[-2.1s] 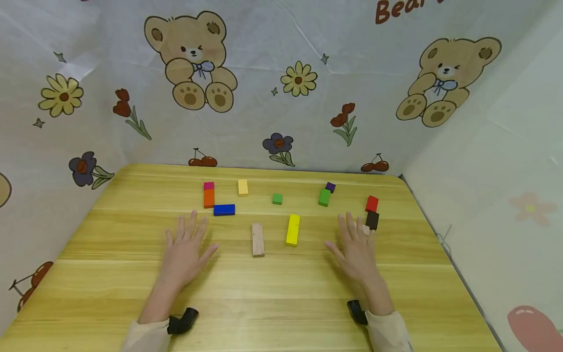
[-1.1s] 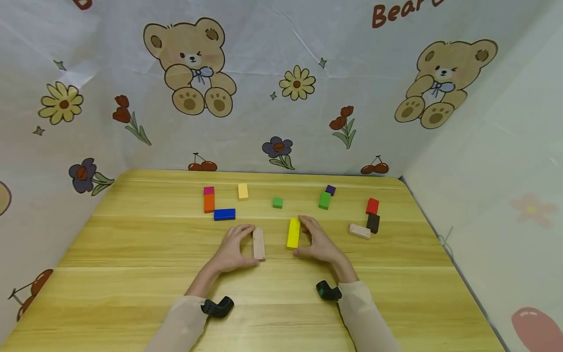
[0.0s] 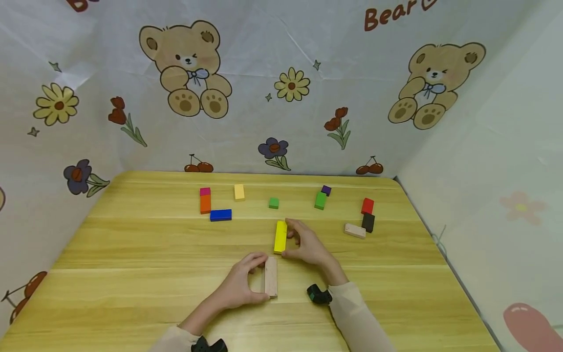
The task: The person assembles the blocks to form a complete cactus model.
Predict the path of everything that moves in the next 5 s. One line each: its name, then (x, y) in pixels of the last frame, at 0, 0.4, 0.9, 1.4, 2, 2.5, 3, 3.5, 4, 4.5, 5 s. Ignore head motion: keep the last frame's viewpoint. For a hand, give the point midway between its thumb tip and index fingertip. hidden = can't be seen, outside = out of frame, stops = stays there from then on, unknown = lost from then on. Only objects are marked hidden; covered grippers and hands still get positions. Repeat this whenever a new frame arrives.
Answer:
long yellow block: (281, 237) (274, 242) (272, 244) stops
small green cube: (274, 203) (274, 203) (274, 203) (274, 203) (274, 203) (274, 203) (274, 203) (273, 203) (274, 204) (270, 217) (271, 224)
right hand: (286, 237) (277, 246) (277, 247) (276, 249) (277, 247) (282, 211) (280, 197) (278, 202) (279, 204) (276, 217) (276, 225)

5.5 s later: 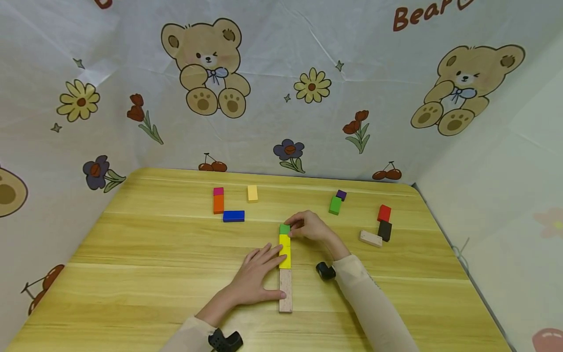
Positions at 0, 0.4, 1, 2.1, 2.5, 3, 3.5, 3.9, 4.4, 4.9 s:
short natural wood block: (371, 238) (371, 238) (371, 238) (371, 238) (371, 238) (371, 238) (370, 237) (355, 234) (333, 235) (315, 238)
right hand: (290, 230) (290, 230) (326, 229) (384, 242) (384, 242) (384, 242) (384, 240) (369, 236) (346, 237) (327, 240)

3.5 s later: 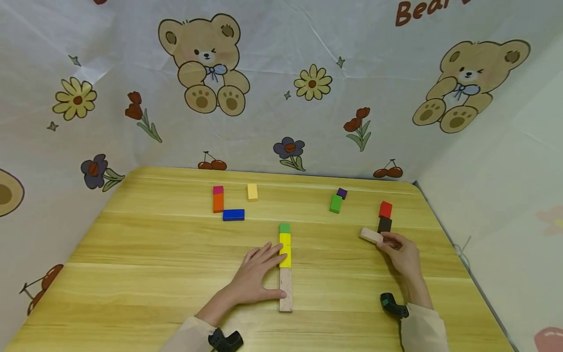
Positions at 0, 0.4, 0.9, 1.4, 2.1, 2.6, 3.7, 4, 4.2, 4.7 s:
short natural wood block: (371, 236) (356, 233) (334, 234) (315, 237) (303, 242) stops
right hand: (385, 239) (370, 235) (346, 236) (328, 239) (315, 243) (314, 244) (317, 242) (348, 230) (374, 225) (394, 223)

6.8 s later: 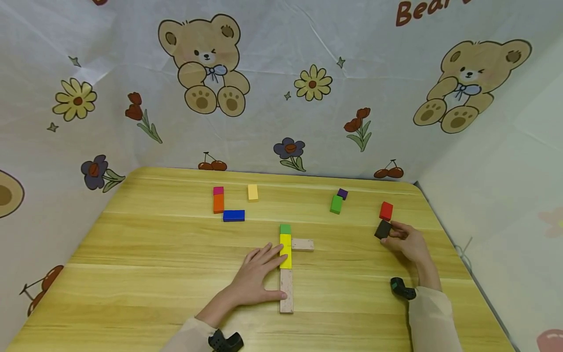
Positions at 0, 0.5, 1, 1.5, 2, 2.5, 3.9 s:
black block: (383, 230) (384, 230) (361, 222) (329, 218) (313, 224) (311, 228) (309, 229)
right hand: (391, 231) (391, 231) (369, 224) (337, 220) (320, 224) (318, 228) (317, 230)

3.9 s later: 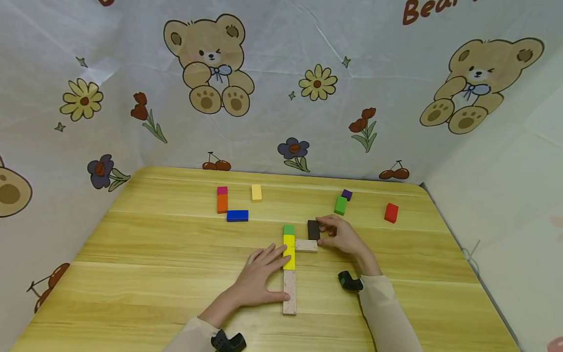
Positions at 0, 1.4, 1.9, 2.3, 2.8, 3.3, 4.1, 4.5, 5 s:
red block: (391, 212) (391, 212) (391, 212) (391, 212) (391, 212) (378, 204) (322, 201) (314, 208) (313, 210)
right hand: (321, 231) (400, 210) (398, 212) (398, 212) (398, 212) (386, 204) (327, 202) (319, 208) (317, 210)

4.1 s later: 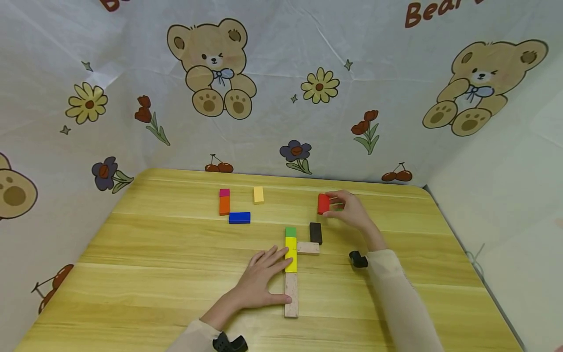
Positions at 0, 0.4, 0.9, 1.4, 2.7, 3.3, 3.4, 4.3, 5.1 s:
red block: (324, 203) (316, 210) stops
right hand: (329, 204) (321, 211) (319, 212) (320, 214) (319, 214) (320, 214) (319, 214) (326, 217) (318, 237)

